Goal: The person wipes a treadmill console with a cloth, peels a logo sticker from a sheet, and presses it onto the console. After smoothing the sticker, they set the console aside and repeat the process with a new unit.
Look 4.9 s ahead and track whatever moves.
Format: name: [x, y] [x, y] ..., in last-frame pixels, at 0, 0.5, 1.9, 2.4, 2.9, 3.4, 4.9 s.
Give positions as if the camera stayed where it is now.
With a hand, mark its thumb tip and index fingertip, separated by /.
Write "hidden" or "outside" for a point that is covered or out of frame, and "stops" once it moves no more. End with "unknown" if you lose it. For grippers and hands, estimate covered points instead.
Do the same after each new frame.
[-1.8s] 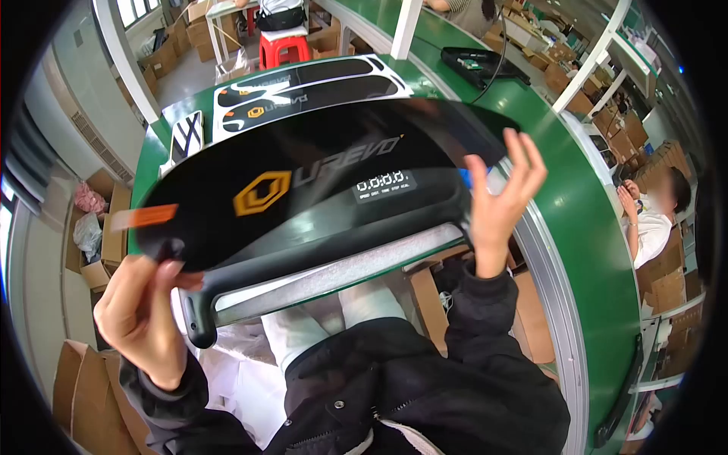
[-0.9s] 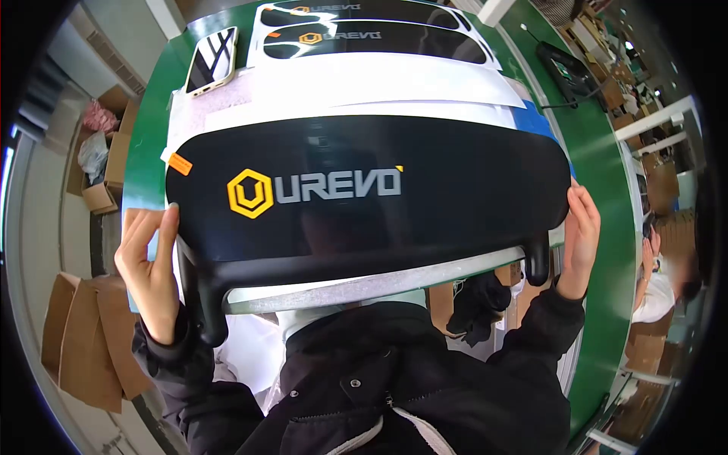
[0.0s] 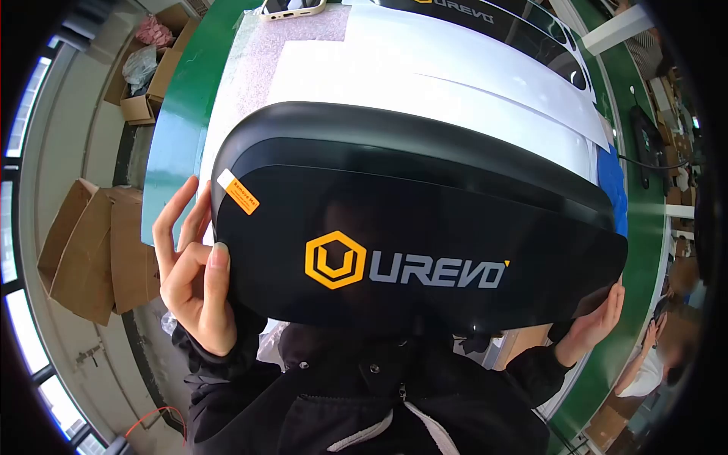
black UREVO logo sticker: [449, 245] [434, 236] [424, 243] [428, 245] [424, 241] [435, 246] [437, 240]
left hand: [213, 248]/[229, 260] [210, 229]/[227, 233] [216, 232]/[221, 247] [221, 233]/[224, 248] [217, 232]/[223, 247] [209, 231]/[224, 245] [229, 230]/[226, 245]

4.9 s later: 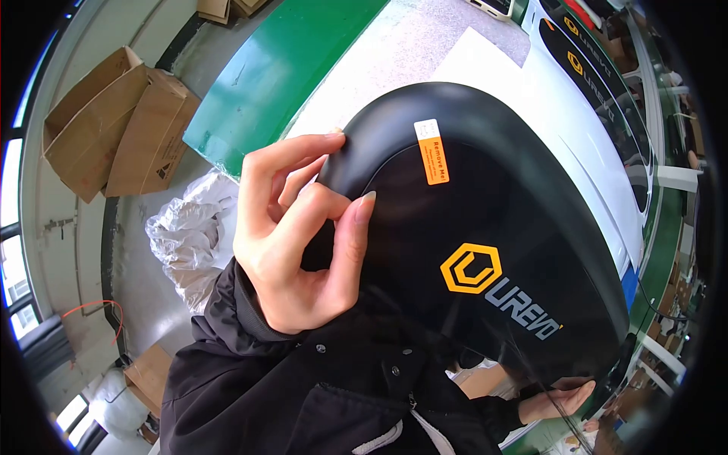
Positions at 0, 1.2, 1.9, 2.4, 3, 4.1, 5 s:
black UREVO logo sticker: [500, 284] [560, 312] [565, 307] [568, 299] [556, 282] [557, 303] [551, 306]
left hand: [360, 196]/[347, 212] [365, 170]/[358, 140] [368, 142]/[352, 105] [417, 151]/[396, 152] [392, 130]/[361, 97] [379, 151]/[380, 127] [390, 163]/[373, 167]
right hand: [586, 391]/[593, 380] [592, 373]/[589, 371] [595, 352]/[591, 355] [598, 344]/[593, 350] [596, 334]/[597, 340] [570, 355]/[622, 322] [548, 335]/[610, 298]

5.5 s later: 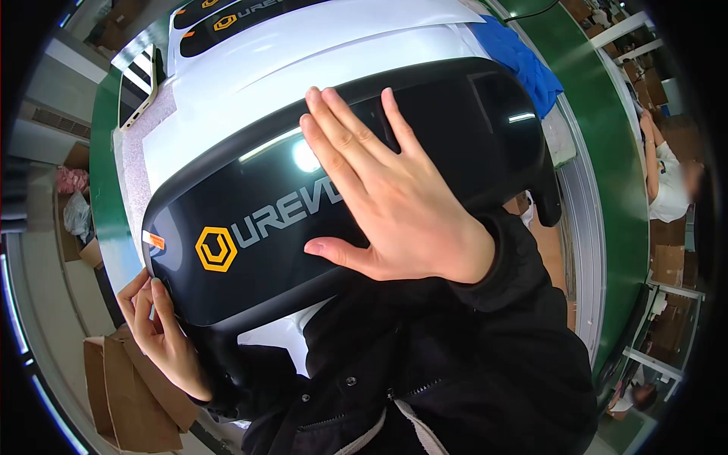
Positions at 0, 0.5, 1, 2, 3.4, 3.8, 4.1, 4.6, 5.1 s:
black UREVO logo sticker: [336, 188] [356, 182] [334, 183] [227, 225] [302, 207] [339, 190] [354, 178] [383, 174] [401, 190]
black treadmill console: [336, 188] [336, 188] [336, 188] [336, 188] [330, 189] [336, 192] [348, 184] [349, 180] [386, 186]
left hand: [151, 286]/[163, 284] [154, 284]/[161, 279] [152, 283]/[163, 280] [162, 282]/[160, 293] [215, 309]/[142, 274] [187, 306]/[146, 270] [153, 320]/[148, 272] [170, 308]/[150, 274] [171, 361]/[126, 311]
right hand: [313, 243]/[318, 125] [211, 309]/[190, 217] [242, 277]/[262, 141] [180, 286]/[152, 211] [466, 135]/[497, 69] [326, 231]/[363, 114] [170, 310]/[148, 242] [485, 127]/[494, 82] [571, 123]/[554, 133]

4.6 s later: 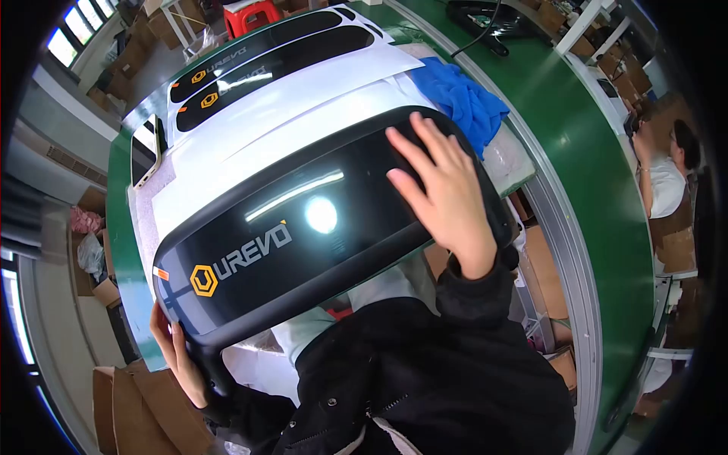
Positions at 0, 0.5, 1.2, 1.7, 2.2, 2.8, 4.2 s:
black UREVO logo sticker: [313, 225] [311, 222] [362, 305] [627, 307] [646, 228] [619, 205] hidden
black treadmill console: [316, 230] [314, 236] [298, 353] outside [628, 261] [615, 226] [621, 290]
black treadmill console: [491, 23] [491, 23] [491, 23] [491, 23] [491, 23] [491, 23] [538, 13]
left hand: [172, 323]/[158, 300] [166, 356]/[138, 321] [123, 384]/[112, 354] [535, 391]/[523, 339] [553, 306]/[554, 236] [376, 250]/[382, 242] [245, 342]/[246, 342]
right hand: [397, 173]/[401, 132] [496, 146]/[489, 159] [674, 159]/[665, 134] [475, 418]/[446, 359] [616, 264]/[592, 250] [619, 242]/[611, 262] [544, 32]/[560, 44]

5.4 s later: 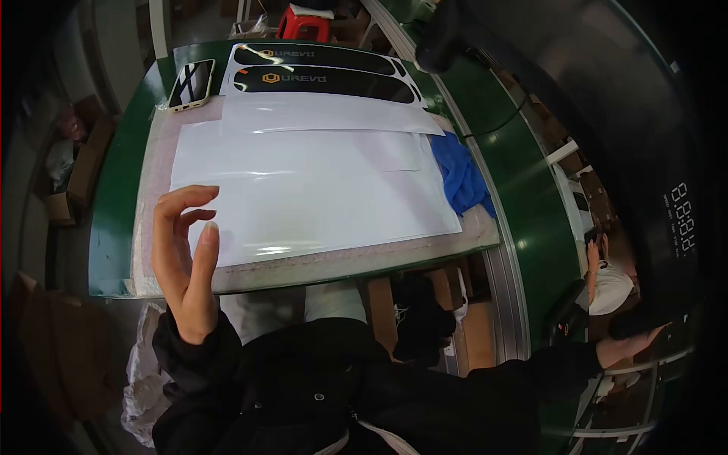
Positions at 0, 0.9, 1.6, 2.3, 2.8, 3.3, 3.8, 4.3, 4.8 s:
black treadmill console: [620, 136] [317, 191] [312, 203] [320, 196] [307, 202] [311, 202] [319, 205] [307, 199] [307, 199]
blue cloth: [461, 174] [461, 174] [552, 195] [271, 173] [351, 169] [274, 177] [368, 182] [495, 182] [477, 181]
left hand: [210, 229]/[205, 192] [177, 253]/[154, 230] [192, 262]/[157, 196] [194, 267]/[153, 212] [195, 265]/[130, 209] [195, 267]/[134, 208] [192, 268]/[135, 205] [177, 179]/[175, 136] [256, 100]/[230, 93]
right hand: [661, 320]/[661, 303] [475, 185]/[478, 196] [561, 200]/[567, 195] [228, 214]/[240, 153] [342, 182]/[347, 151] [228, 202]/[244, 151] [361, 215]/[359, 175] [498, 184]/[506, 171] [475, 187]/[483, 175]

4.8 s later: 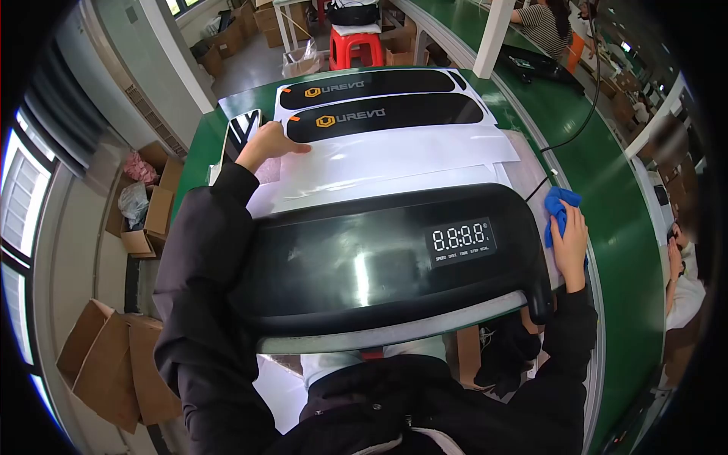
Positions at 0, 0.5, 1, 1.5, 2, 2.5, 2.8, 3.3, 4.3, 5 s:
blue cloth: [559, 213] [599, 324] stops
black UREVO logo sticker: [386, 114] [386, 99] [368, 70] [313, 43] [420, 34] [561, 63] [479, 150] [432, 252] [378, 246] [397, 289]
white backing sheet: [389, 148] [380, 138] [345, 113] [166, 209] [244, 399] [244, 399] hidden hidden hidden hidden
left hand: [309, 152]/[281, 145] [290, 89]/[297, 88] [297, 109]/[304, 74] [108, 294]/[105, 283] [261, 435]/[259, 434] [140, 374]/[134, 368] [444, 435]/[372, 449] [227, 370]/[230, 382] [204, 268]/[198, 281] [215, 300]/[219, 319]
right hand: [557, 218]/[564, 202] [564, 185]/[576, 152] [365, 102]/[391, 90] [497, 4]/[498, 7] unknown

